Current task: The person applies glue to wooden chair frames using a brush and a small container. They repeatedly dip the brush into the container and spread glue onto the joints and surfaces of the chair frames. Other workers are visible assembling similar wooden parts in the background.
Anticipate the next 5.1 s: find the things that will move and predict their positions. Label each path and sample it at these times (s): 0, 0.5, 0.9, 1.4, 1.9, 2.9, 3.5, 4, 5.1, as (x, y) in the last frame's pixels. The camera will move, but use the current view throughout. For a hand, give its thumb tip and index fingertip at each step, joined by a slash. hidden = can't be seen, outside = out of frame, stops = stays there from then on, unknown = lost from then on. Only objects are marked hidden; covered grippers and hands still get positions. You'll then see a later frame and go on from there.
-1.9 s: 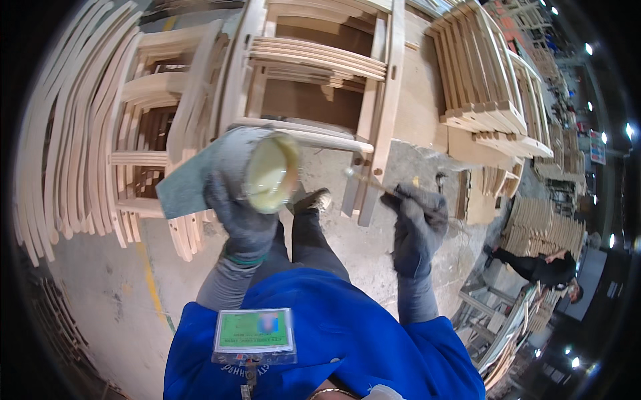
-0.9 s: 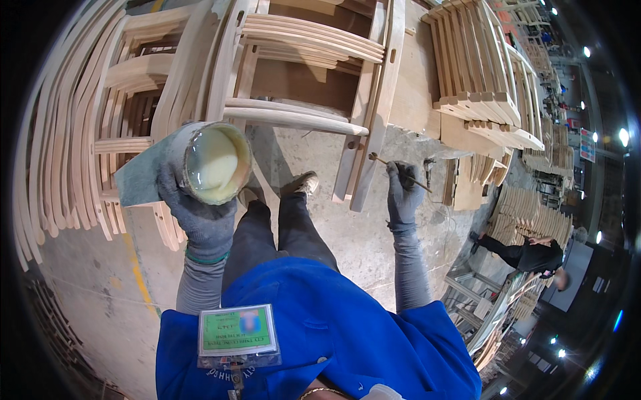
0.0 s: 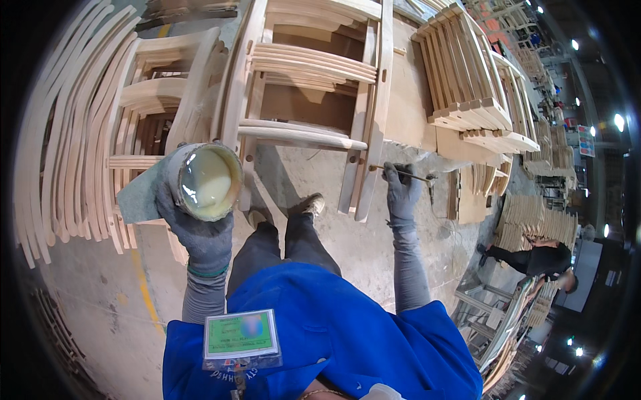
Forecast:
glue cup with grey-green flap: (202, 181) (215, 193) (151, 184) (169, 123) (148, 155) (147, 148) (191, 96) (189, 101) (172, 110)
thin wooden glue brush: (403, 173) (348, 206) (282, 243) (285, 124) (273, 6) (268, 16) (293, 54) (298, 111) (396, 49)
left hand: (208, 200)/(171, 169) (175, 214)/(185, 161) (122, 218)/(138, 157) (177, 149)/(137, 130) (168, 155)/(123, 171) (115, 166)/(128, 141) (189, 121)/(165, 94) (148, 136)/(155, 99) (186, 123)/(147, 109)
right hand: (389, 167)/(391, 171) (299, 204)/(308, 188) (305, 267)/(306, 250) (296, 117)/(300, 103) (263, 11)/(266, 17) (255, 29)/(257, 30) (278, 73)/(285, 46) (310, 129)/(304, 107) (387, 56)/(391, 56)

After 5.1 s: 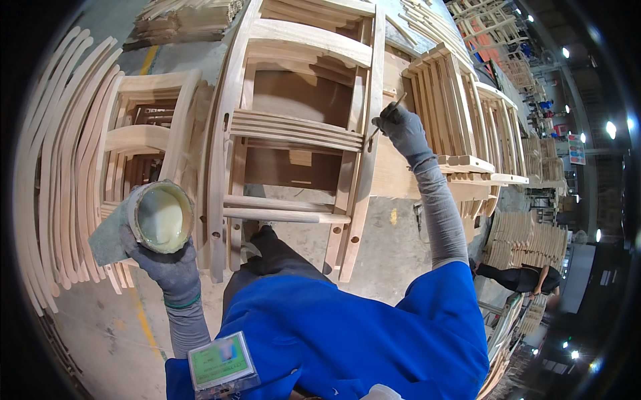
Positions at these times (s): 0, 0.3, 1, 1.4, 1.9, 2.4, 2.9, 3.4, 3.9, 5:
glue cup with grey-green flap: (157, 217) (158, 219) (150, 246) (140, 287) (161, 314) (345, 297) (460, 257) (488, 170) (484, 139) (478, 131)
thin wooden glue brush: (388, 115) (382, 127) (382, 125) (373, 162) (396, 237) (461, 281) (471, 291) (493, 253) (515, 196) (515, 140)
left hand: (174, 230)/(132, 219) (156, 236)/(132, 220) (172, 251)/(123, 245) (165, 286)/(114, 290) (147, 332)/(132, 300) (320, 315)/(339, 283) (460, 259)/(467, 242) (486, 161)/(489, 157) (481, 129)/(483, 128) (484, 135)/(474, 119)
right hand: (377, 123)/(383, 122) (374, 132)/(377, 130) (372, 137)/(376, 133) (374, 165)/(370, 158) (391, 235)/(394, 224) (463, 272)/(467, 266) (471, 287)/(474, 281) (494, 249)/(494, 243) (514, 192)/(516, 187) (515, 138)/(516, 134)

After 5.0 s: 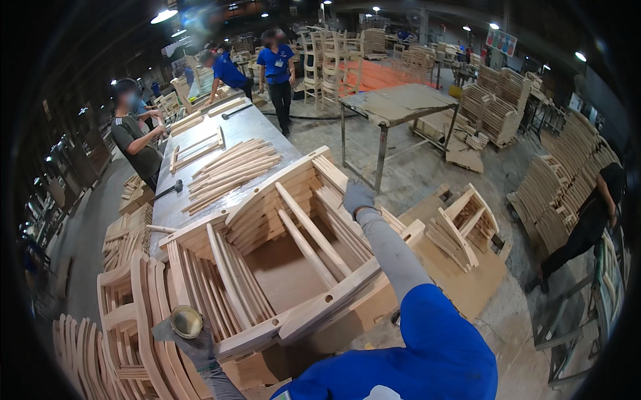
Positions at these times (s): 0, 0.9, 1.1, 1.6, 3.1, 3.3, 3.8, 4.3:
left hand: (185, 323)/(175, 313) (170, 333)/(177, 315) stops

